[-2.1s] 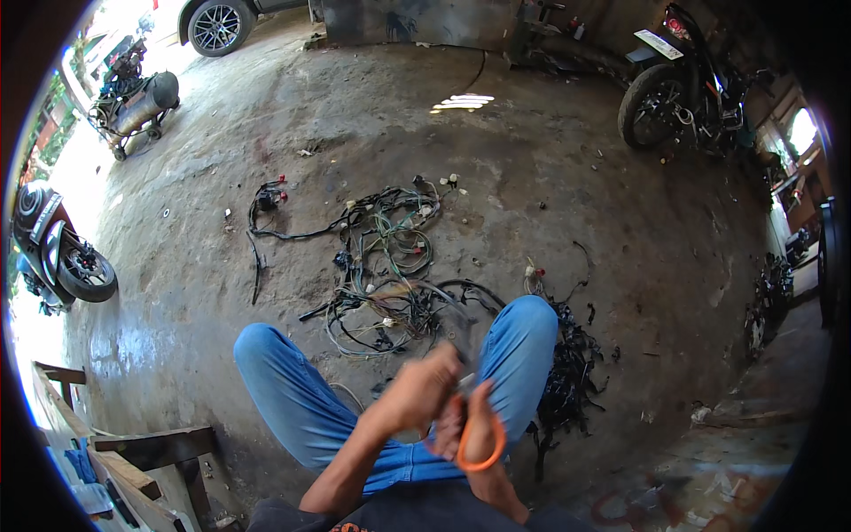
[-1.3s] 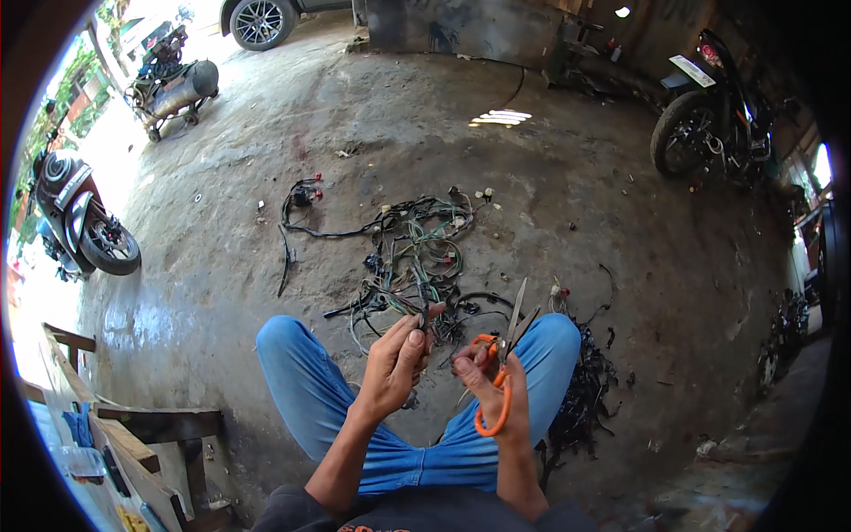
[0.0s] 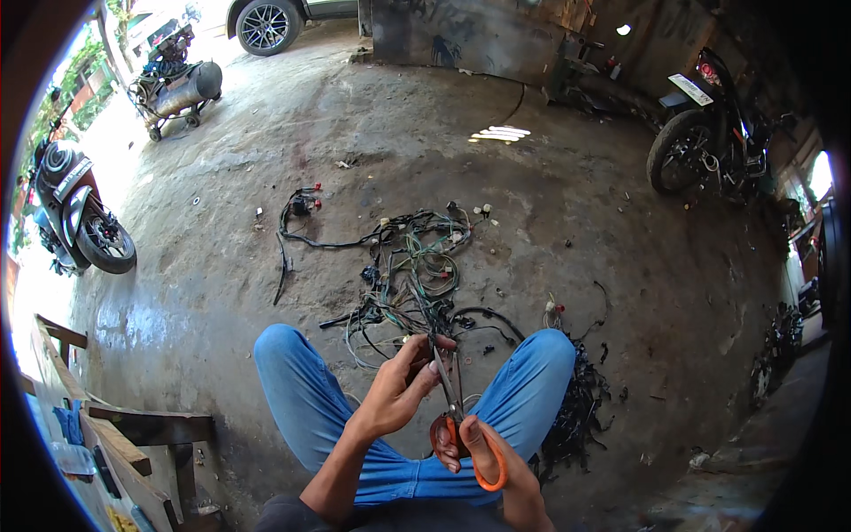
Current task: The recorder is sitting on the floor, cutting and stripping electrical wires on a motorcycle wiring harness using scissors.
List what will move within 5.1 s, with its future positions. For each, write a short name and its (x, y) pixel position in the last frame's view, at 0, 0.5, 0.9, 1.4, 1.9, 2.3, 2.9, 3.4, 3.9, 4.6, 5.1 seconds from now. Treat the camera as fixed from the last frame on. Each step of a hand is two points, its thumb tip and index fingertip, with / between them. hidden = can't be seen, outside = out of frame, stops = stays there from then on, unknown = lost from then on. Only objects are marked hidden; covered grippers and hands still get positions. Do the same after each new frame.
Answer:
orange-handled scissors: (456, 418) (461, 418) (461, 412) (473, 404) (477, 404) (478, 400) (465, 411) (465, 410) (468, 405) (476, 407) (467, 391)
motorcycle wiring harness: (410, 275) (409, 275) (408, 275) (426, 275) (429, 276) (427, 277) (419, 272) stops
left hand: (438, 366)/(446, 343) (444, 372)/(451, 343) (448, 372)/(450, 339) (466, 368)/(466, 324) (480, 374)/(473, 329) (476, 371)/(471, 336) (447, 349)/(452, 314) (454, 360)/(457, 322) (461, 360)/(463, 325) (475, 390)/(459, 337) (464, 371)/(453, 340)
right hand: (471, 418)/(450, 449) (476, 414)/(455, 450) (477, 408)/(448, 444) (496, 400)/(449, 428) (503, 397)/(455, 427) (501, 391)/(456, 423) (487, 409)/(453, 443) (481, 406)/(452, 444) (486, 406)/(449, 435) (511, 384)/(459, 434) (490, 377)/(456, 418)

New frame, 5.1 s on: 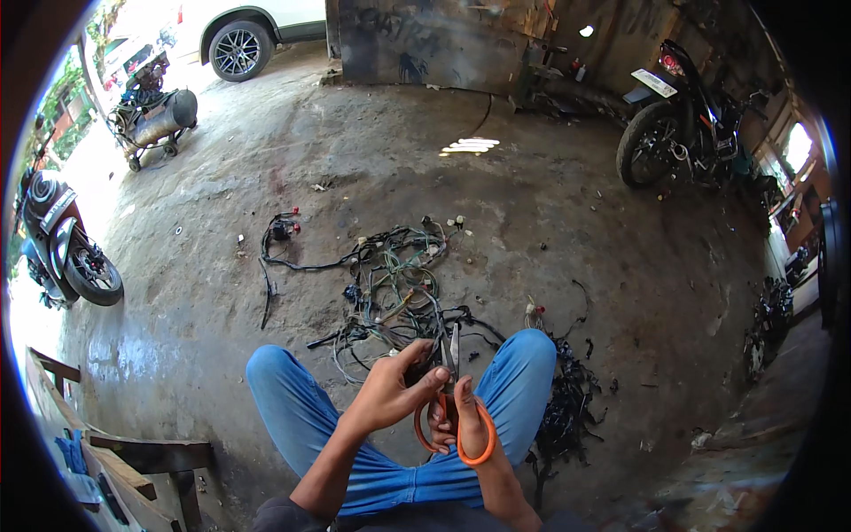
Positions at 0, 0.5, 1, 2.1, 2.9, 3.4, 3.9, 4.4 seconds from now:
orange-handled scissors: (451, 394) (450, 401) (451, 410) (436, 417) (487, 393) (450, 420) (452, 415) (453, 409)
left hand: (446, 374)/(433, 347) (450, 378)/(446, 368) (455, 385)/(431, 383) (417, 358)/(430, 340) (437, 383)/(441, 359) (431, 356)/(444, 331) (434, 360)/(448, 342) (443, 359)/(450, 339)
right hand: (471, 378)/(443, 421) (472, 392)/(440, 436) (476, 395)/(443, 441) (448, 410)/(426, 448) (512, 382)/(464, 420) (476, 411)/(432, 457) (483, 403)/(434, 453) (470, 398)/(441, 438)

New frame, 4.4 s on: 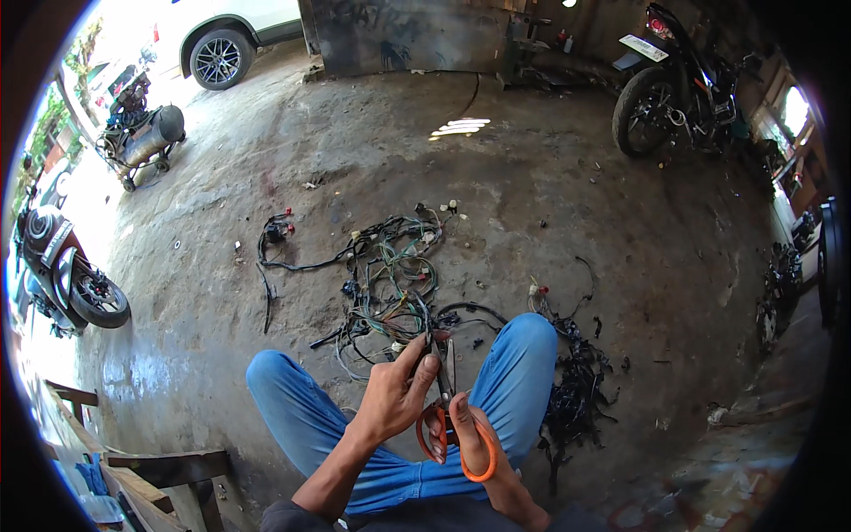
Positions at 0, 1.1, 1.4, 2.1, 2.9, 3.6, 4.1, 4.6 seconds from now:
orange-handled scissors: (448, 406) (451, 412) (453, 411) (460, 410) (469, 408) (454, 408) (466, 409) (468, 409)
left hand: (435, 355)/(442, 333) (441, 362)/(441, 332) (443, 357)/(448, 326) (455, 355)/(455, 339) (449, 361)/(447, 330) (432, 353)/(459, 349) (455, 358)/(460, 361) (464, 362)/(462, 355)
right hand: (464, 394)/(439, 435) (463, 411)/(441, 438) (451, 413)/(449, 424) (477, 389)/(442, 434) (481, 404)/(467, 445) (455, 418)/(446, 436) (472, 424)/(452, 435) (481, 409)/(455, 444)

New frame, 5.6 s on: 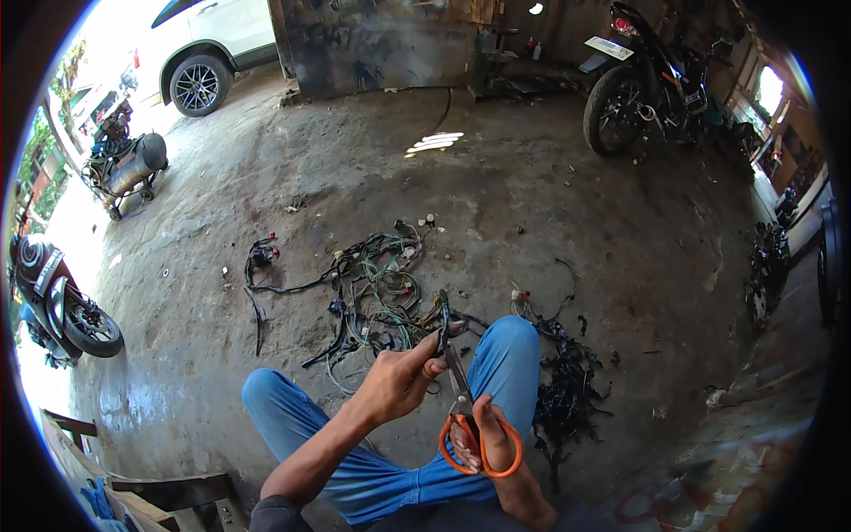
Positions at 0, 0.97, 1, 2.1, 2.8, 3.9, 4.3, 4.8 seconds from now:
orange-handled scissors: (467, 406) (459, 422) (459, 422) (458, 420) (459, 420) (450, 415) (488, 383) (474, 374)
motorcycle wiring harness: (379, 298) (377, 299) (377, 299) (379, 299) (376, 302) (373, 298) (373, 298) (359, 304)
left hand: (445, 366)/(448, 324) (455, 353)/(461, 335) (454, 354)/(459, 335) (438, 381)/(441, 337) (448, 363)/(450, 339) (434, 378)/(447, 337) (433, 385)/(443, 357) (366, 326)/(388, 316)
right hand: (488, 395)/(466, 446) (462, 412)/(450, 445) (462, 413)/(449, 444) (482, 403)/(449, 445) (466, 401)/(444, 437) (472, 404)/(447, 451) (522, 369)/(486, 421) (476, 382)/(466, 389)

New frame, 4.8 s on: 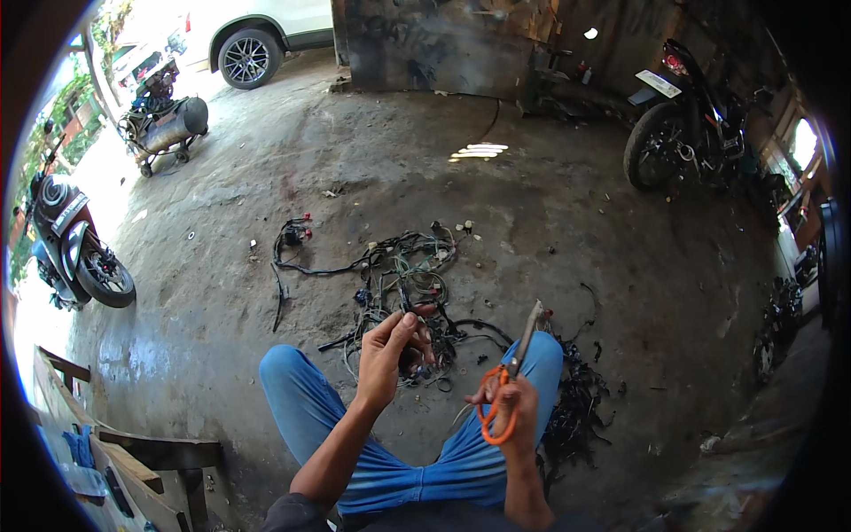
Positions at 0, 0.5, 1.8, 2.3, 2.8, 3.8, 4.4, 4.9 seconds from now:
orange-handled scissors: (511, 376) (434, 393) (428, 401) stops
left hand: (406, 318)/(426, 312) (376, 317)/(400, 300) (404, 324)/(404, 303) (410, 343)/(421, 355) (427, 335)/(423, 361) (401, 366)/(430, 359) (395, 367)/(411, 368) (395, 384)/(406, 367)
right hand: (505, 386)/(489, 393) (420, 381)/(423, 393) (422, 348)/(420, 352) (465, 271)/(471, 293) (456, 241)/(466, 255) (452, 271)/(458, 276) (401, 361)/(399, 333) (408, 363)/(393, 336)

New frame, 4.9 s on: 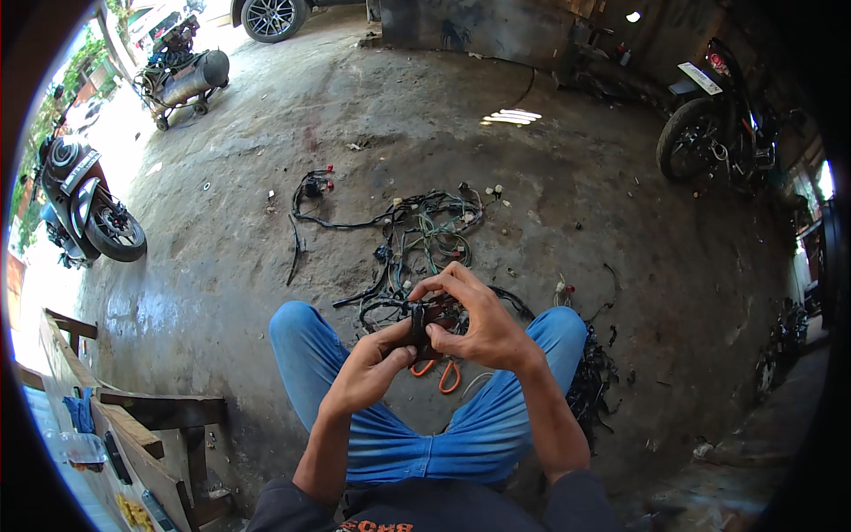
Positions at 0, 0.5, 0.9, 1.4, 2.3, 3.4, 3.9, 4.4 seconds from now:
left hand: (418, 350)/(431, 332) (417, 357)/(430, 328) (409, 343)/(420, 328) (415, 349)/(419, 317) (420, 329)/(420, 308) (405, 316)/(409, 301) (411, 313)/(408, 305) (419, 311)/(415, 299)
right hand: (436, 329)/(422, 299) (437, 338)/(431, 306) (423, 340)/(427, 304) (424, 328)/(426, 301) (431, 317)/(436, 295) (426, 317)/(427, 293) (416, 306)/(421, 291) (419, 302)/(430, 276)

